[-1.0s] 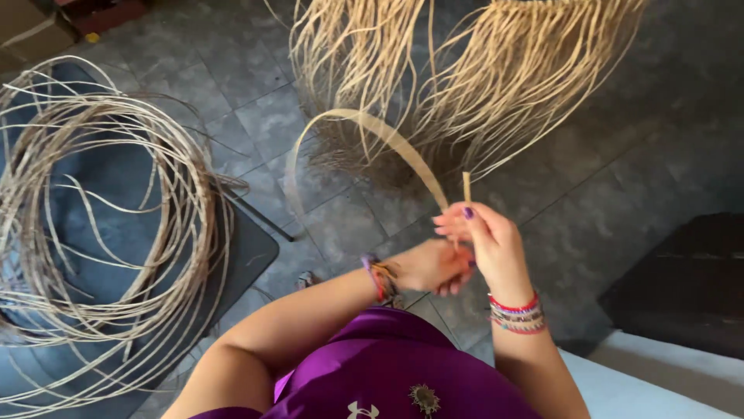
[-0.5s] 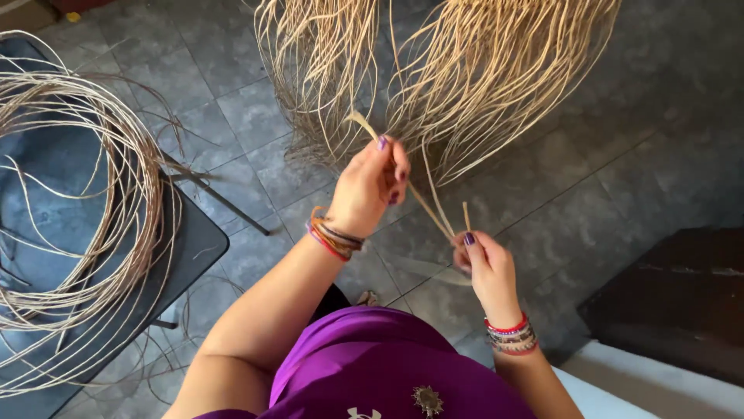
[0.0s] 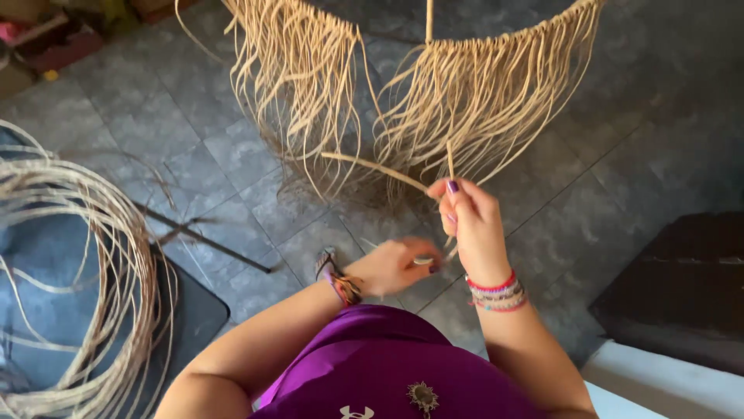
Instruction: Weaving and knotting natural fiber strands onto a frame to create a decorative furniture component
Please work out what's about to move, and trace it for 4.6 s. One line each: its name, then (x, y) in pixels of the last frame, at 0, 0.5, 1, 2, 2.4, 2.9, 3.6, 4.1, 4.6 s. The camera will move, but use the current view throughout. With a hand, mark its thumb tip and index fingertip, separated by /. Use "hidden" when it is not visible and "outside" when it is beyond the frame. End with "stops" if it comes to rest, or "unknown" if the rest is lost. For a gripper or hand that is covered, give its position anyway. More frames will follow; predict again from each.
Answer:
single tan fiber strand: (449, 251) (392, 150) (390, 122) (420, 104) (415, 120) (399, 119) (388, 121) (351, 106) (372, 85)
left hand: (434, 268)/(441, 260) (399, 112)/(409, 138) (394, 91)/(388, 128) (321, 118)/(337, 111) (412, 140)/(412, 113) (397, 139)/(388, 91) (391, 137)/(389, 115) (301, 90)/(313, 84) (325, 89)/(333, 85)
right hand: (453, 181)/(431, 190) (399, 136)/(383, 151) (395, 130)/(383, 146) (485, 117)/(472, 116) (420, 131)/(414, 131) (418, 125)/(413, 125) (394, 127)/(392, 132) (395, 121)/(394, 129) (426, 105)/(419, 95)

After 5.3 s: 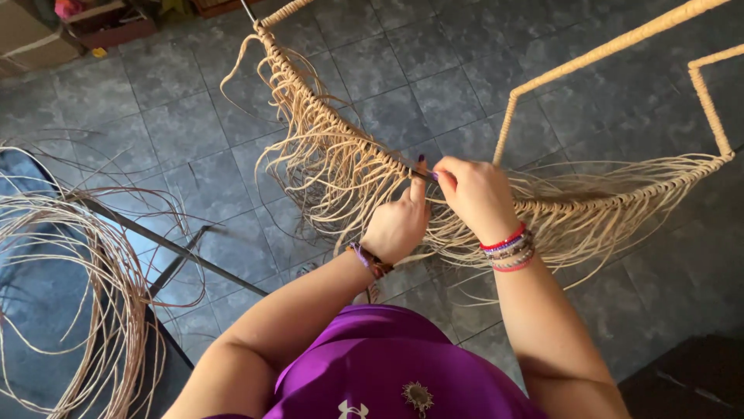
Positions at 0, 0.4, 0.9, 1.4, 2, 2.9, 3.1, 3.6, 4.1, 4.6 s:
single tan fiber strand: (423, 176) (433, 191) (446, 225) (442, 214) (454, 205) (459, 206) (456, 209) (456, 204) (452, 203) (438, 205)
left hand: (426, 207)/(420, 169) (439, 192)/(423, 198) (448, 226)/(455, 217) (419, 145)/(436, 146) (323, 170)/(308, 184) (335, 147)/(330, 149) (438, 191)/(445, 177) (423, 181)/(429, 178) (355, 178)/(364, 180) (402, 159)/(419, 190)
right hand: (440, 173)/(439, 174) (445, 187)/(452, 149) (449, 245)/(448, 232) (454, 222)/(452, 215) (459, 219)/(448, 218) (460, 222)/(443, 224) (459, 220)/(442, 220) (462, 217)/(443, 218) (458, 217)/(438, 216) (446, 219)/(443, 209)

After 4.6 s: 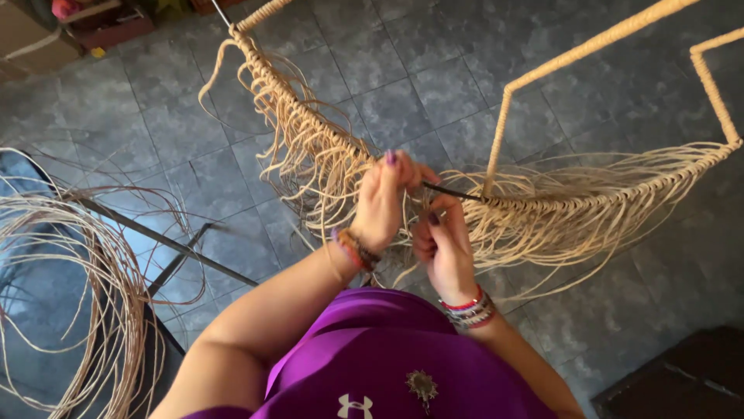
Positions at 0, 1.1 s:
single tan fiber strand: (424, 201) (381, 197)
left hand: (385, 156)/(404, 187) (362, 56)/(386, 92)
right hand: (434, 216)/(431, 206) (424, 219)/(412, 219)

